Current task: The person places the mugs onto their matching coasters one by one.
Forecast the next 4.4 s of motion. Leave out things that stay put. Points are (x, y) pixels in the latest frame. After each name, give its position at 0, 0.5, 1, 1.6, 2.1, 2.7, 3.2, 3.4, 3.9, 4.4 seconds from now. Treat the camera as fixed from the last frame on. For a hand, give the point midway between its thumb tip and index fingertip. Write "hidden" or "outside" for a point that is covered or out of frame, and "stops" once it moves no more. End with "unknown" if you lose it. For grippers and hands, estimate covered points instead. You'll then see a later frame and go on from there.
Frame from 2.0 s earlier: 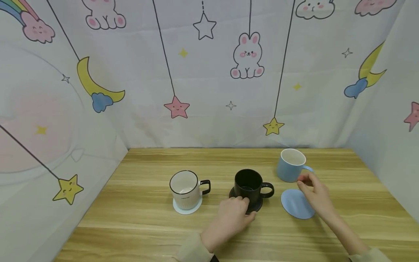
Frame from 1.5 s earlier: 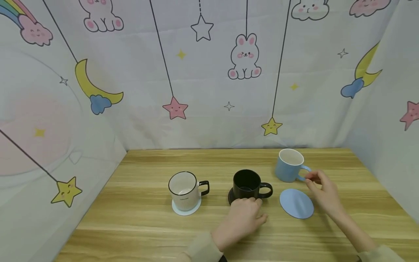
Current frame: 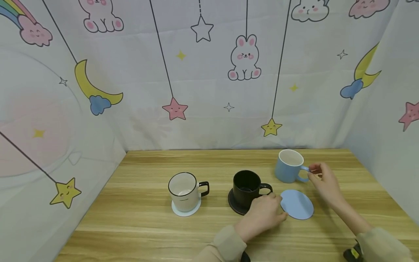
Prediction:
left hand: (278, 206) (281, 205) (286, 203) stops
right hand: (303, 168) (304, 168) (302, 167) (299, 167) stops

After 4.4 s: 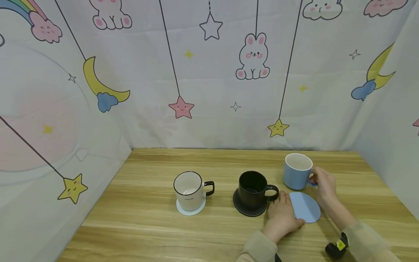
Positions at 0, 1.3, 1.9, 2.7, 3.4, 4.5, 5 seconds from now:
blue mug: (298, 172) (310, 179) (311, 183) (311, 191) (310, 194) stops
right hand: (305, 170) (321, 180) (324, 186) (326, 194) (325, 197) (326, 200) (321, 197)

